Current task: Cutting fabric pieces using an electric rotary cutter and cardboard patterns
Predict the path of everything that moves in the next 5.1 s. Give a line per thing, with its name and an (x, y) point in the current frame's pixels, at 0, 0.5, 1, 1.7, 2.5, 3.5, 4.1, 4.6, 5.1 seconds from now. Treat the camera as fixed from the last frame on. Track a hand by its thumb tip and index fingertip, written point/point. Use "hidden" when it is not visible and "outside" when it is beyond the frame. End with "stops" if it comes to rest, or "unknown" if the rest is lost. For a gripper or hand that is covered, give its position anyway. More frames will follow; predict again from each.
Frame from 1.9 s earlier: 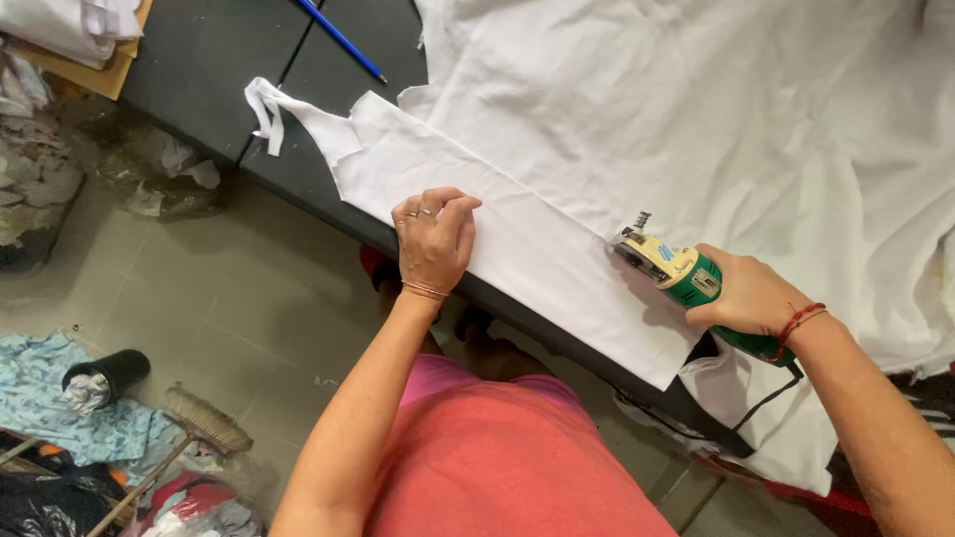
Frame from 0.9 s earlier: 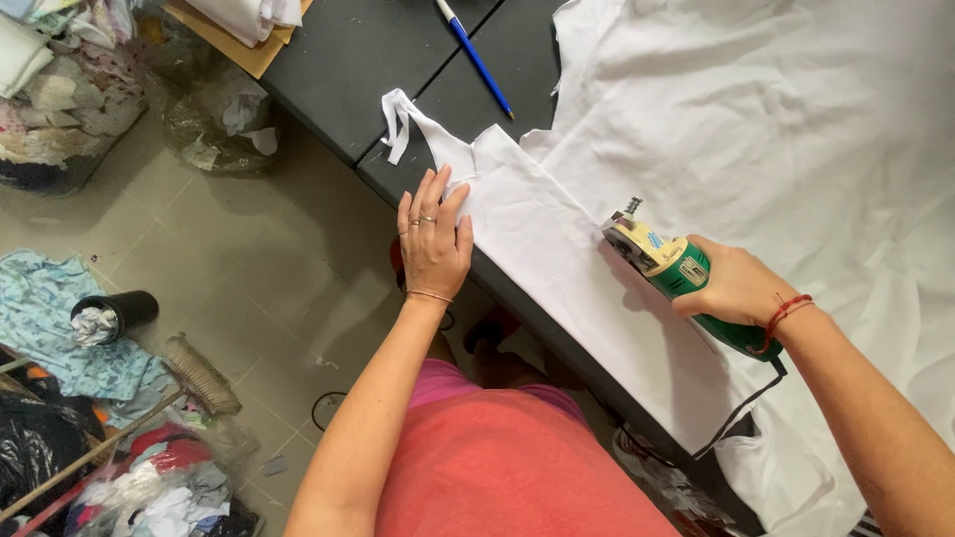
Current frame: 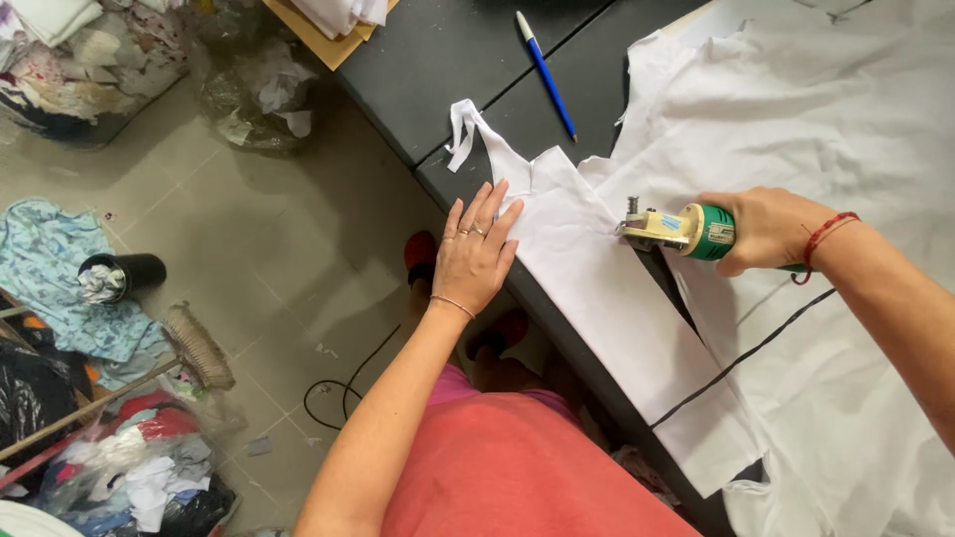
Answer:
green electric rotary cutter: (704, 233) (677, 240) (641, 250) (586, 265) (464, 297) (504, 259) (466, 242) (493, 215) (484, 309)
white fabric scrap with thin tail: (492, 146) (492, 146) (492, 146) (492, 146) (492, 146) (492, 146) (492, 146) (492, 146) (444, 206)
left hand: (513, 238)/(519, 203) (512, 237)/(518, 201) (513, 239)/(518, 200) (481, 248)/(495, 206) (460, 202)/(483, 200) (463, 199)/(472, 197) (502, 148)/(524, 138) (504, 146)/(520, 132) (429, 187)/(437, 185)
right hand: (729, 271)/(694, 222) (690, 280)/(669, 247) (621, 292)/(640, 252) (543, 287)/(582, 265) (439, 277)/(460, 301) (461, 237)/(503, 263) (461, 216)/(459, 246) (500, 181)/(492, 210) (460, 301)/(486, 305)

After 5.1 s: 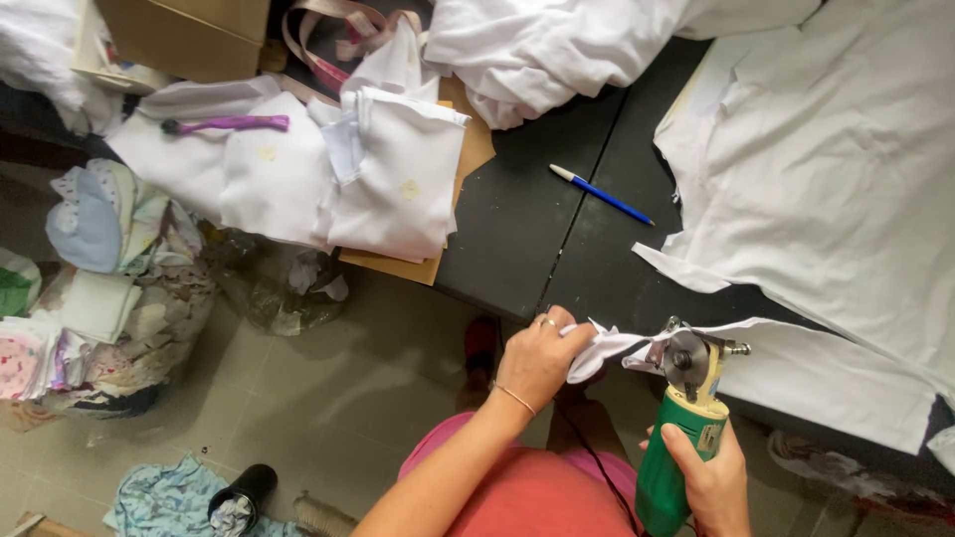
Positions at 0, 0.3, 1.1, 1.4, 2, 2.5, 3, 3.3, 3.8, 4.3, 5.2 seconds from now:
green electric rotary cutter: (686, 421) (667, 411) (666, 407) (659, 435) (636, 425) (620, 400) (621, 394) (665, 411) (936, 504) outside outside
white cut fabric piece: (798, 380) (798, 380) (798, 380) (798, 380) (798, 380) (798, 380) (798, 380) (798, 380) (798, 380) (788, 359) (752, 329)
white fabric scrap with thin tail: (600, 349) (604, 331) (583, 365) (558, 341) (560, 324) (572, 312) (538, 360) (298, 309) hidden hidden hidden
left hand: (579, 340)/(587, 336) (566, 320)/(589, 319) (550, 379)/(553, 376) (530, 336)/(533, 329) (530, 330)/(531, 329) (565, 289)/(575, 298) (510, 347)/(520, 355) (300, 333)/(295, 315) (601, 336)/(577, 315) (625, 241)/(650, 232) (896, 487)/(910, 484)
right hand: (667, 427)/(679, 413) (651, 406)/(657, 396) (657, 400)/(660, 386) (648, 431)/(647, 416) (619, 412)/(620, 412) (606, 382)/(612, 390) (614, 386)/(621, 371) (663, 412)/(661, 394) (892, 502)/(867, 484) outside outside

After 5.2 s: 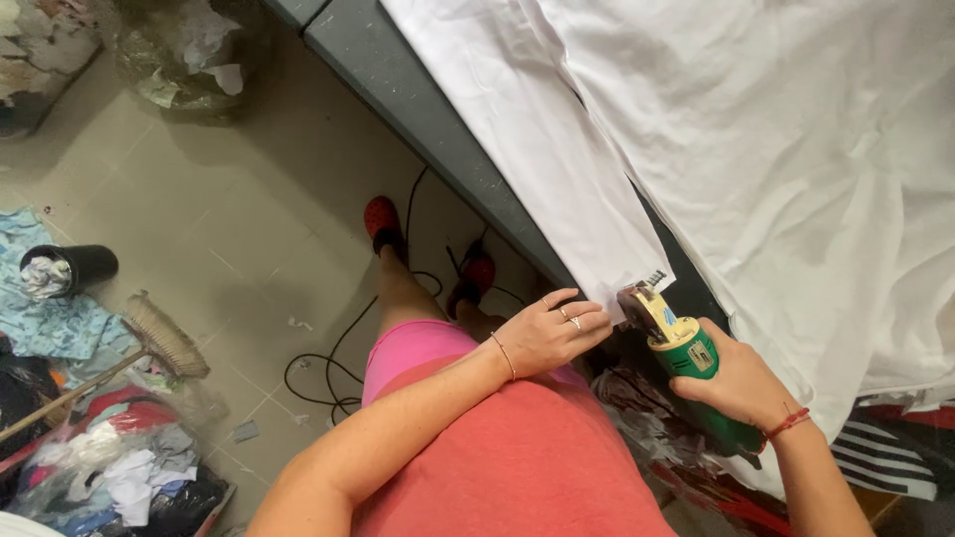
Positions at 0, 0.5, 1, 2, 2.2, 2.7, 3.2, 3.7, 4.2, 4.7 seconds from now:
green electric rotary cutter: (686, 355) (655, 323) (618, 286) hidden hidden (699, 250) (717, 252) (745, 67) stops
white cut fabric piece: (530, 149) (530, 149) (530, 149) (530, 149) (530, 149) (530, 149) (541, 120) (522, 114) (571, 100) (592, 48)
small white fabric offcut: hidden hidden (597, 290) (249, 136) outside hidden hidden hidden hidden hidden
left hand: (594, 329)/(610, 331) (587, 330)/(609, 330) (589, 331)/(604, 332) (247, 159)/(252, 130) (132, 35)/outside outside outside outside outside outside
right hand: (677, 385)/(680, 344) (660, 346)/(663, 311) (646, 309)/(642, 273) unknown

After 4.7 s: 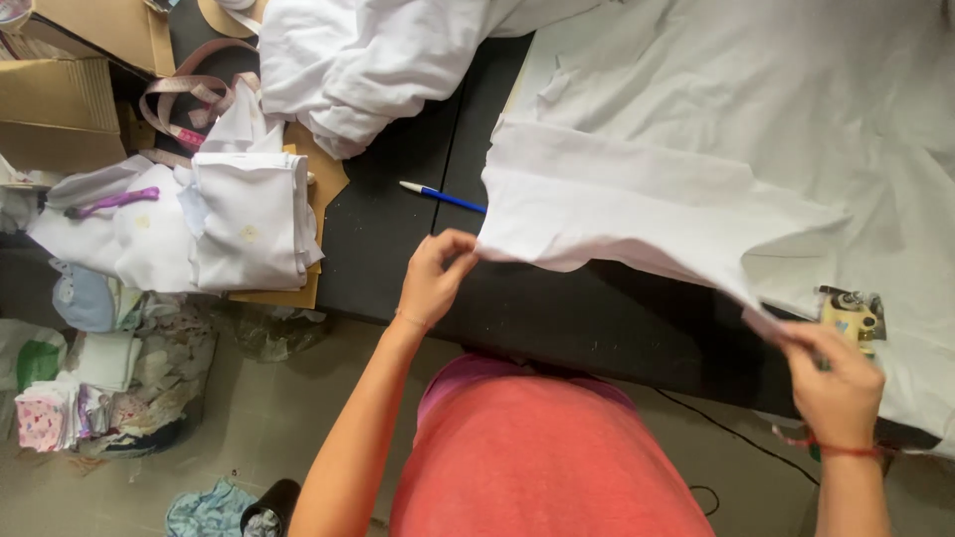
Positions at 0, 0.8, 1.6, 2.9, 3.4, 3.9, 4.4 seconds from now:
green electric rotary cutter: (848, 336) (848, 336) (846, 375) (466, 384) (473, 378) (479, 365) (509, 339)
white cut fabric piece: (627, 239) (614, 299) (624, 306) (492, 314) stops
left hand: (473, 255)/(475, 254) (472, 251)/(475, 243) (472, 250)/(464, 258) (439, 329)/(445, 311) stops
right hand: (789, 335)/(779, 328) (751, 316)/(742, 305) (804, 379)/(877, 374) (458, 384)/(485, 377) (461, 378)/(489, 373) (444, 374)/(488, 362) (483, 356)/(522, 328)

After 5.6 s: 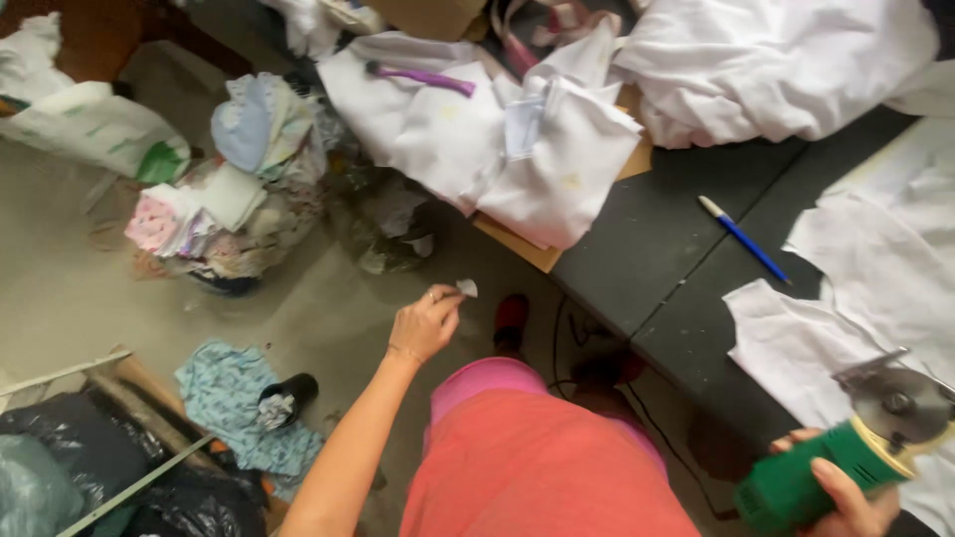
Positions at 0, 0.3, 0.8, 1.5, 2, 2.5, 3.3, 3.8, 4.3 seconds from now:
green electric rotary cutter: (851, 455) (863, 493) outside outside outside outside outside outside outside
white cut fabric piece: (798, 351) (798, 351) (940, 431) outside stops
white cut fabric piece: (880, 268) (880, 268) (880, 268) (880, 268) (944, 345) (813, 388) (802, 359) stops
left hand: (455, 310)/(461, 299) (451, 314)/(453, 307) (773, 321)/(753, 281) (852, 272)/(872, 262) (943, 276)/outside (687, 331)/(701, 341) (901, 424)/(878, 399) (911, 417)/(925, 396) outside
right hand: (817, 465)/(816, 442) (831, 494)/(834, 480) outside outside outside outside outside outside outside

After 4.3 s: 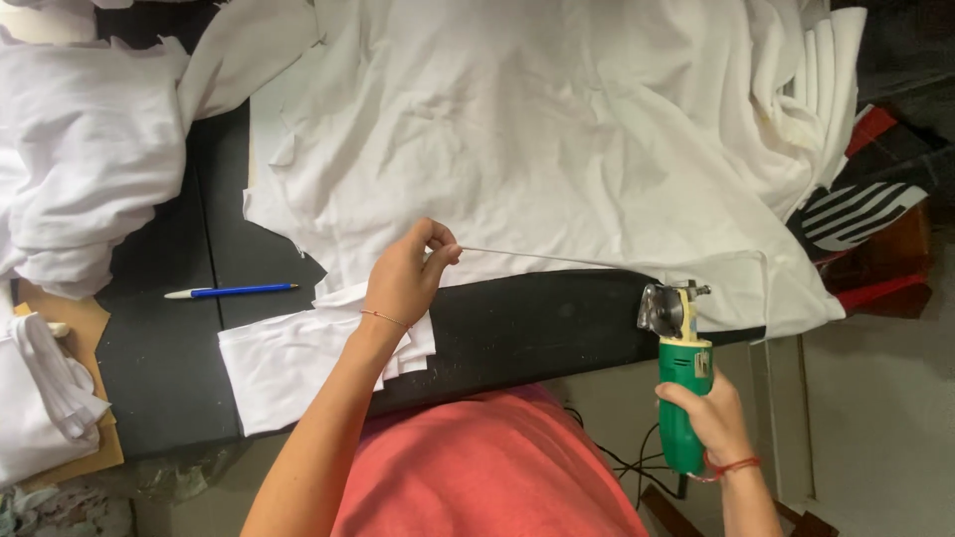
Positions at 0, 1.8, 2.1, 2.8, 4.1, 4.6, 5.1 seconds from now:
green electric rotary cutter: (683, 370) hidden (538, 369) (291, 375) hidden hidden hidden
white cut fabric piece: (306, 365) (306, 365) (242, 404) outside hidden hidden hidden
white cut fabric piece: (306, 362) (306, 362) (292, 378) outside hidden hidden hidden
left hand: (453, 248)/(448, 256) (164, 464)/(169, 477) (222, 416)/(212, 411) outside outside (891, 501)/(905, 486) (881, 373)/(861, 365)

